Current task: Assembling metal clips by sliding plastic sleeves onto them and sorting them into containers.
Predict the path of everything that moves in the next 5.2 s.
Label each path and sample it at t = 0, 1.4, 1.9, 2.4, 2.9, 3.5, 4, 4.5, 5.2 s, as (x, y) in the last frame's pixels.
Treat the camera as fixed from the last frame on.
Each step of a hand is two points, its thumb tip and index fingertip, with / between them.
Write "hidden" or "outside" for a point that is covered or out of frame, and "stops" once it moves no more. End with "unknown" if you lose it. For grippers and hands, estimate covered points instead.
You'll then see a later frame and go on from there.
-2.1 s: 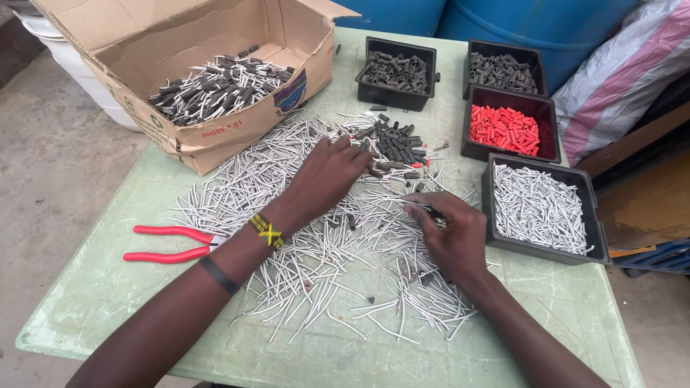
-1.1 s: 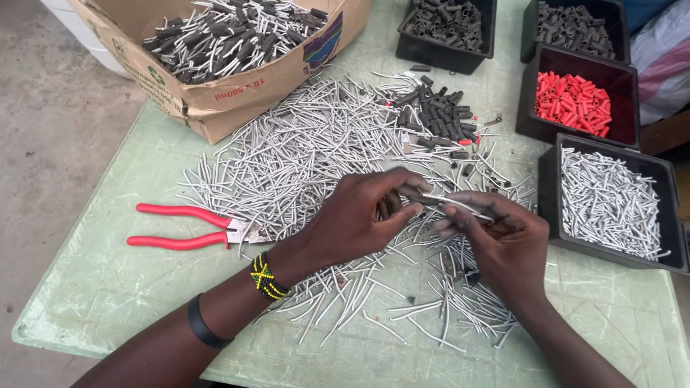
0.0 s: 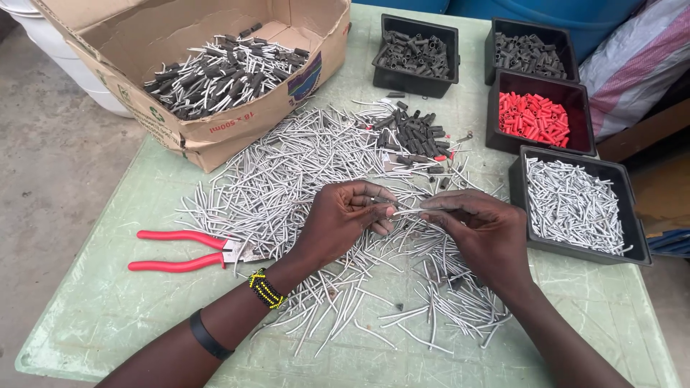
black plastic sleeve: (386, 207) (399, 207) (394, 205) (394, 203) (402, 211) (409, 217) (400, 206) (396, 203) (379, 176)
white metal wire clip: (410, 211) (427, 214) (417, 214) (425, 207) (400, 210) (396, 214) (385, 202) (379, 200) (364, 172)
left hand: (394, 210)/(396, 199) (399, 208)/(403, 205) (393, 205)/(398, 202) (393, 206)/(399, 197) (400, 215)/(404, 207) (406, 222)/(406, 213) (396, 207)/(402, 206) (397, 205)/(403, 205) (379, 178)/(389, 181)
right hand: (423, 213)/(428, 202) (433, 219)/(435, 204) (439, 219)/(442, 206) (450, 218)/(458, 202) (441, 216)/(444, 220) (428, 220)/(431, 209) (433, 227)/(415, 207) (415, 233)/(408, 186) (427, 221)/(424, 192)

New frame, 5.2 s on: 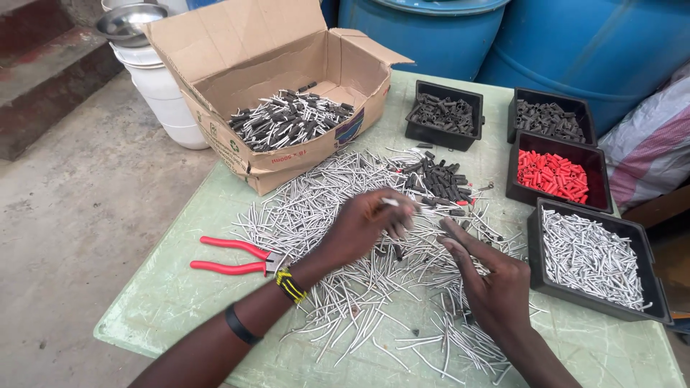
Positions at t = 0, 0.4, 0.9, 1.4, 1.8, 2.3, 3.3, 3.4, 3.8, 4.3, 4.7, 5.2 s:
black plastic sleeve: hidden hidden hidden hidden (405, 219) (413, 210) (430, 227) (428, 225) (424, 225) (428, 231) (424, 237) (420, 225)
white metal wire clip: hidden hidden hidden hidden hidden (456, 225) (451, 227) (444, 226) (446, 234) (446, 238) (443, 242) (447, 231)
left hand: (407, 208)/(415, 212) (304, 90)/(285, 88) (385, 161)/(403, 154) (408, 170)/(414, 166) (402, 222)/(406, 215) (401, 212)/(414, 206) (427, 230)/(435, 222) (420, 225)/(430, 220) (417, 225)/(423, 220) (417, 230)/(424, 223) (419, 238)/(424, 224) (414, 228)/(415, 220)
right hand: (447, 248)/(445, 223) (430, 266)/(430, 249) (427, 273)/(417, 253) (425, 274)/(409, 247) (426, 249)/(427, 243) (457, 234)/(459, 226) (450, 232)/(452, 225) (448, 233)/(451, 224) (452, 238)/(452, 231) (457, 240)/(460, 236) (451, 241)/(455, 242) (457, 230)/(457, 224)

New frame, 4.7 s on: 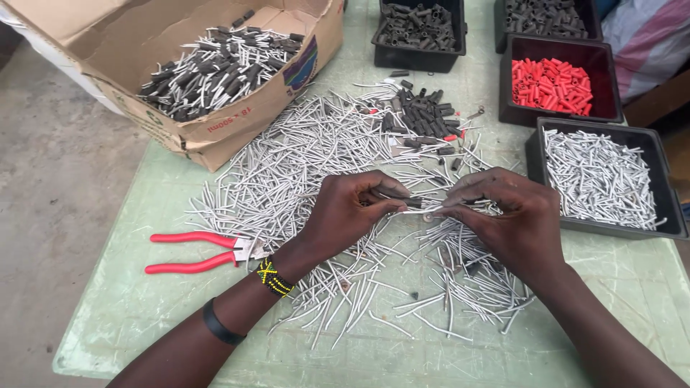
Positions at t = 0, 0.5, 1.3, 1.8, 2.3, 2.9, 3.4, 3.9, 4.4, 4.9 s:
black plastic sleeve: (411, 202) (404, 185) (403, 191) (414, 195) (398, 199) (411, 197) (410, 209) (415, 192) (375, 148) hidden
white metal wire clip: (433, 206) (437, 188) (430, 191) (429, 191) (411, 190) (420, 204) (409, 216) (402, 190) (348, 144) hidden
left hand: (404, 203)/(408, 187) (397, 191)/(398, 180) (404, 192)/(399, 182) (406, 197)/(401, 187) (403, 196)/(399, 185) (404, 202)/(401, 189) (390, 209)/(392, 202) (405, 195)/(408, 181) (369, 155)/(368, 138) (221, 28)/(225, 18)
right hand: (443, 204)/(448, 204) (449, 185)/(448, 178) (451, 189)/(451, 177) (447, 194)/(450, 181) (436, 203)/(440, 197) (449, 201)/(449, 196) (439, 220)/(439, 218) (438, 203)/(440, 197) (451, 191)/(452, 181) (424, 224)/(424, 212)

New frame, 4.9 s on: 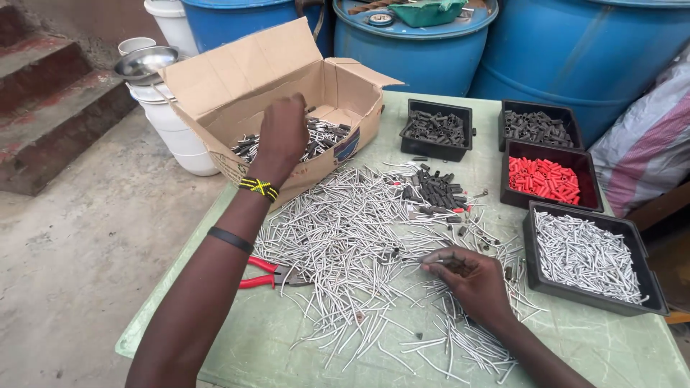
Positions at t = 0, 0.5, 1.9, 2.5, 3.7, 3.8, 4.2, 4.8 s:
left hand: (295, 117)/(299, 111) (378, 214)/(377, 207) (416, 180)/(416, 180) (342, 204)/(359, 194) (406, 198)/(405, 195) (407, 195)/(405, 192) (387, 206)/(392, 201) (377, 209)/(383, 199)
right hand: (425, 270)/(425, 260) (424, 264)/(418, 251) (413, 270)/(406, 267) (362, 241)/(362, 207) (411, 246)/(413, 236) (415, 244)/(419, 234) (424, 228)/(423, 218) (433, 225)/(434, 214)

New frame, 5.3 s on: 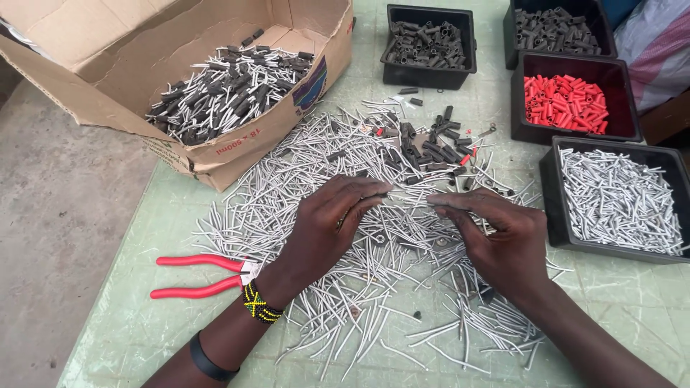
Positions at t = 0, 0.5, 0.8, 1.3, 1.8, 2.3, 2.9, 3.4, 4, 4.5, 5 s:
black plastic sleeve: (378, 195) (390, 208) (390, 208) (404, 225) (395, 217) (385, 204) (389, 206) (395, 222) hidden hidden hidden
white metal wire clip: (427, 204) (419, 208) (420, 211) (413, 223) (412, 218) (397, 202) (403, 203) (410, 216) hidden hidden hidden
left hand: (376, 200)/(388, 185) (384, 211)/(394, 204) (386, 210)/(394, 198) (400, 227)/(405, 213) (395, 221)/(399, 208) (381, 205)/(387, 193) (385, 209)/(391, 196) (392, 221)/(402, 208) (236, 75)/(228, 58) (390, 145)/(420, 142) (411, 161)/(417, 166)
right hand: (443, 209)/(435, 200) (432, 205)/(431, 201) (437, 216)/(440, 207) (423, 224)/(423, 214) (429, 225)/(412, 201) (454, 203)/(461, 177) (437, 216)/(447, 193) (409, 240)/(415, 200) (433, 225)/(432, 218) (415, 256)/(411, 234) (443, 225)/(430, 220)

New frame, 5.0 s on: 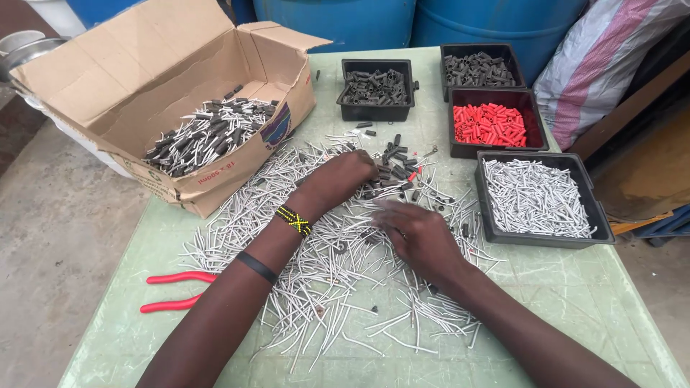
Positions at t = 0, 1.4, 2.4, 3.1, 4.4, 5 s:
white metal wire clip: hidden (367, 206) (374, 198) (367, 201) (340, 211) (332, 205)
left hand: (363, 178)/(369, 183) (342, 208)/(350, 199) (342, 204)/(346, 198) (341, 204)/(345, 196) (348, 215)/(351, 205) (343, 204)/(348, 198)
right hand: (384, 225)/(373, 222) (372, 214)/(367, 213) (384, 198)/(380, 192) (374, 199)/(372, 199) (373, 211)/(373, 179) (384, 193)/(375, 177)

